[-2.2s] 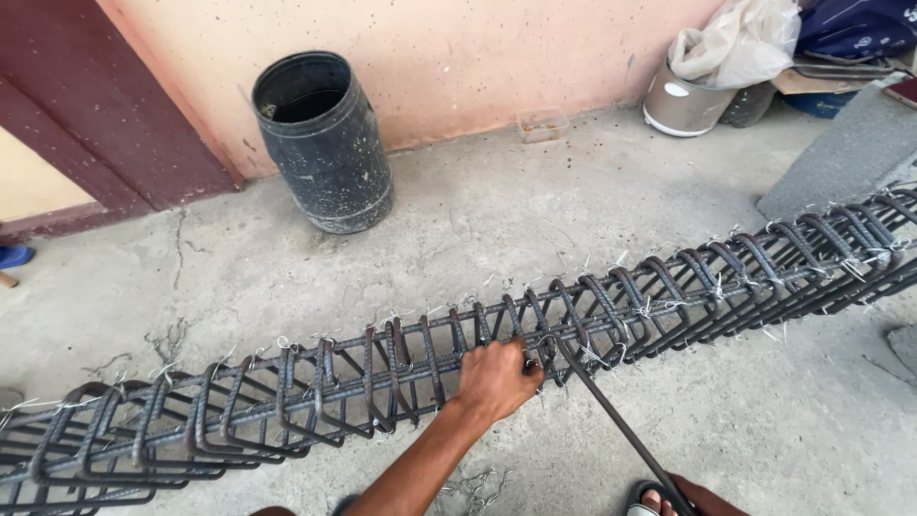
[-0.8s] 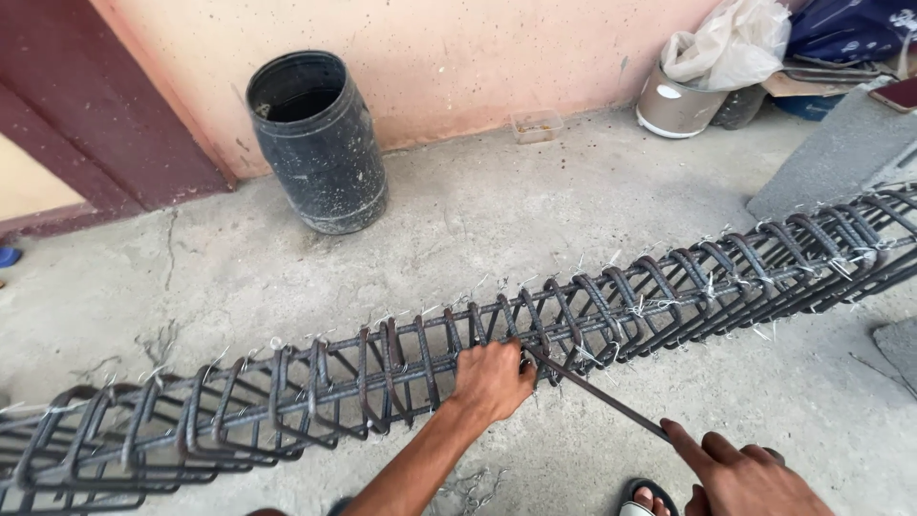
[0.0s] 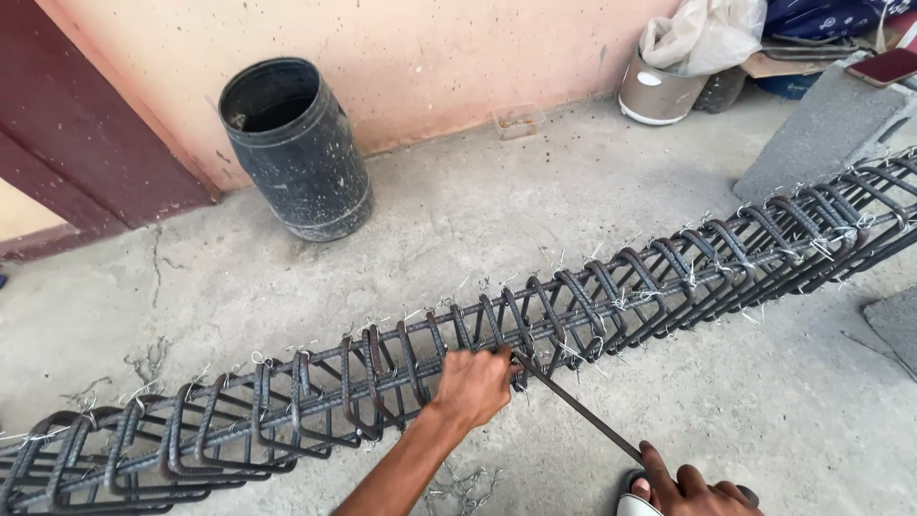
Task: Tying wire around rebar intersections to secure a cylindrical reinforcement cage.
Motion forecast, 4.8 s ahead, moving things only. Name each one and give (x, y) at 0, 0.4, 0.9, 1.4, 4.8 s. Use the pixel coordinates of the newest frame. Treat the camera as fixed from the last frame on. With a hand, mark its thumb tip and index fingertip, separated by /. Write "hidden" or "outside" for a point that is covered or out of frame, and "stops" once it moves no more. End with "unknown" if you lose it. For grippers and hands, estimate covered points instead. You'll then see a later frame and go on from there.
left hand: (499, 365)/(498, 359) (502, 369)/(494, 365) (503, 369)/(493, 354) (501, 376)/(494, 386) (503, 367)/(497, 366)
right hand: (639, 478)/(648, 443) (643, 482)/(642, 443) (656, 478)/(632, 429) (648, 505)/(634, 465) unknown

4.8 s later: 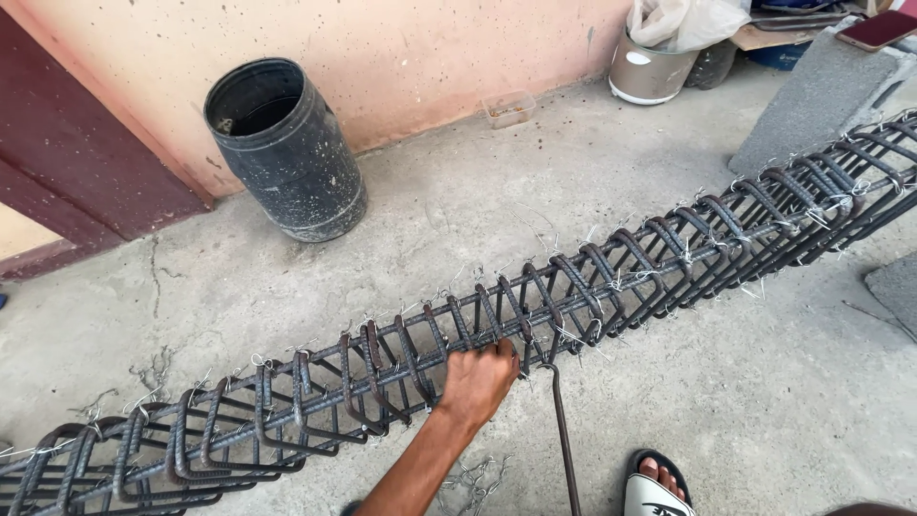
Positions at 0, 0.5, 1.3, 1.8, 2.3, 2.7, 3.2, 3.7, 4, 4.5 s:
T-handled metal hook tool: hidden hidden (513, 498) (528, 373) stops
short silver tie wire: hidden hidden hidden hidden (503, 470) (476, 457) (486, 340) (488, 395) (493, 420) (488, 413)
left hand: (502, 355)/(496, 354) (503, 364)/(498, 352) (384, 382)/(377, 379) (379, 383)/(364, 370) (385, 369)/(374, 364) (406, 356)/(394, 357) (473, 395)/(480, 385) (494, 372)/(491, 388) (493, 390)/(480, 406) (456, 313)/(467, 310)

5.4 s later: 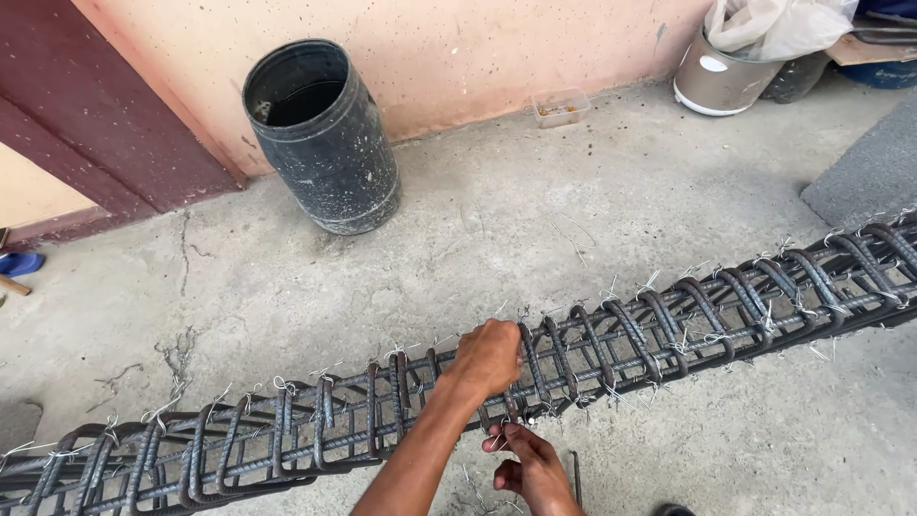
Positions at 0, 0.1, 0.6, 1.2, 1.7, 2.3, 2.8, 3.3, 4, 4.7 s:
short silver tie wire: (499, 439) (499, 440) (496, 437) (502, 430) (505, 421) (505, 421) (496, 423) (493, 422) (492, 422) (512, 406)
left hand: (511, 367)/(509, 363) (512, 368)/(513, 364) (510, 370)/(512, 365) (510, 376)/(520, 370) (478, 384)/(506, 379) (514, 374)/(510, 376) (511, 383)/(512, 386) (519, 377)/(518, 379) (509, 374)/(514, 381) (504, 373)/(514, 380)
right hand: (511, 432)/(492, 433) (515, 429)/(492, 436) (506, 427)/(487, 437) (518, 434)/(493, 440) (524, 424)/(503, 430) (506, 442)/(519, 422) (507, 439)/(498, 425) (497, 432)/(495, 420) (503, 431)/(498, 425) (521, 425)/(516, 424)

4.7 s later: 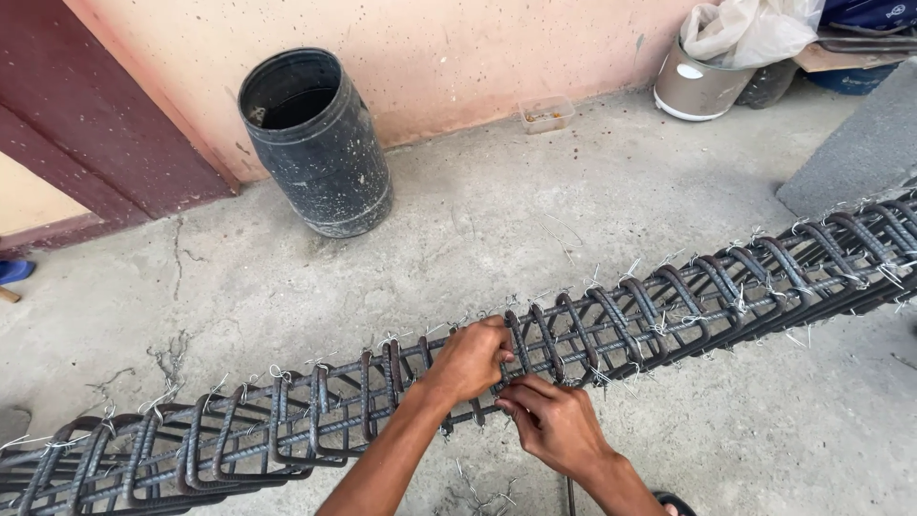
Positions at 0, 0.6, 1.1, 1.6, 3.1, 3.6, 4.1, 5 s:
T-handled metal hook tool: (570, 497) (570, 497) (570, 497) (570, 497) (570, 497) (548, 483) (537, 476) (517, 462)
short silver tie wire: (500, 387) (499, 366) (507, 358) (510, 358) (514, 369) stops
left hand: (493, 358)/(502, 364) (497, 359)/(502, 359) (479, 360)/(504, 358) (484, 361)/(502, 359) (520, 394)/(504, 354) (517, 397)/(505, 360) (511, 394)/(494, 329) (508, 396)/(490, 330)
right hand: (509, 403)/(504, 402) (511, 383)/(504, 375) (519, 361)/(512, 354) (526, 364)/(528, 329) unknown

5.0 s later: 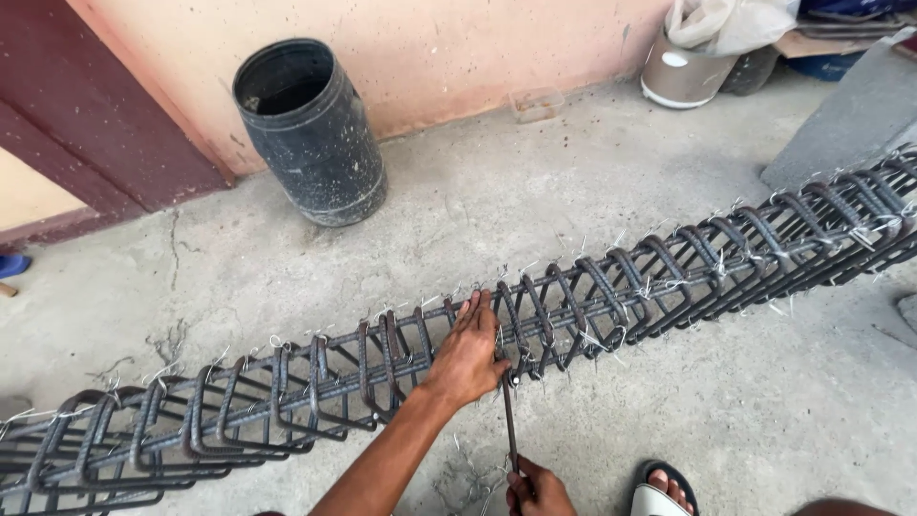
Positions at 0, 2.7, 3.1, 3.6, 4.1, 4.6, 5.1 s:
T-handled metal hook tool: (512, 437) (518, 437) (508, 432) (504, 428) (506, 430) (493, 415) (467, 415)
left hand: (501, 366)/(484, 302) (514, 338)/(504, 330) (515, 340)/(504, 331) (516, 343)/(505, 332) (511, 349)/(502, 334) (508, 350)/(495, 338) (509, 356)/(506, 341)
right hand: (514, 479)/(507, 467) (538, 502)/(512, 476) (515, 488)/(493, 459) (516, 486)/(487, 457) (521, 465)/(488, 435) (503, 428)/(486, 409) (477, 426)/(452, 425)

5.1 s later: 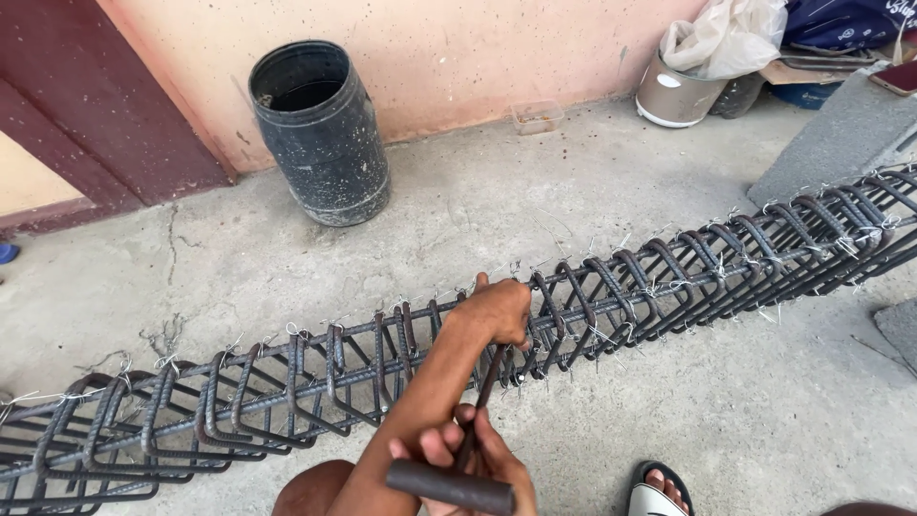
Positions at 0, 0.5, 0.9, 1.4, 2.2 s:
T-handled metal hook tool: (481, 404) (497, 421) (506, 431) (558, 426) (597, 391)
left hand: (518, 351)/(516, 337) (503, 345)/(508, 339) (502, 345)/(502, 337) (497, 342)/(493, 341) (502, 339)/(494, 338)
right hand: (490, 415)/(468, 412) (501, 450)/(487, 444) (510, 484)/(500, 482) (608, 483)/(576, 483) (620, 431)/(653, 463)

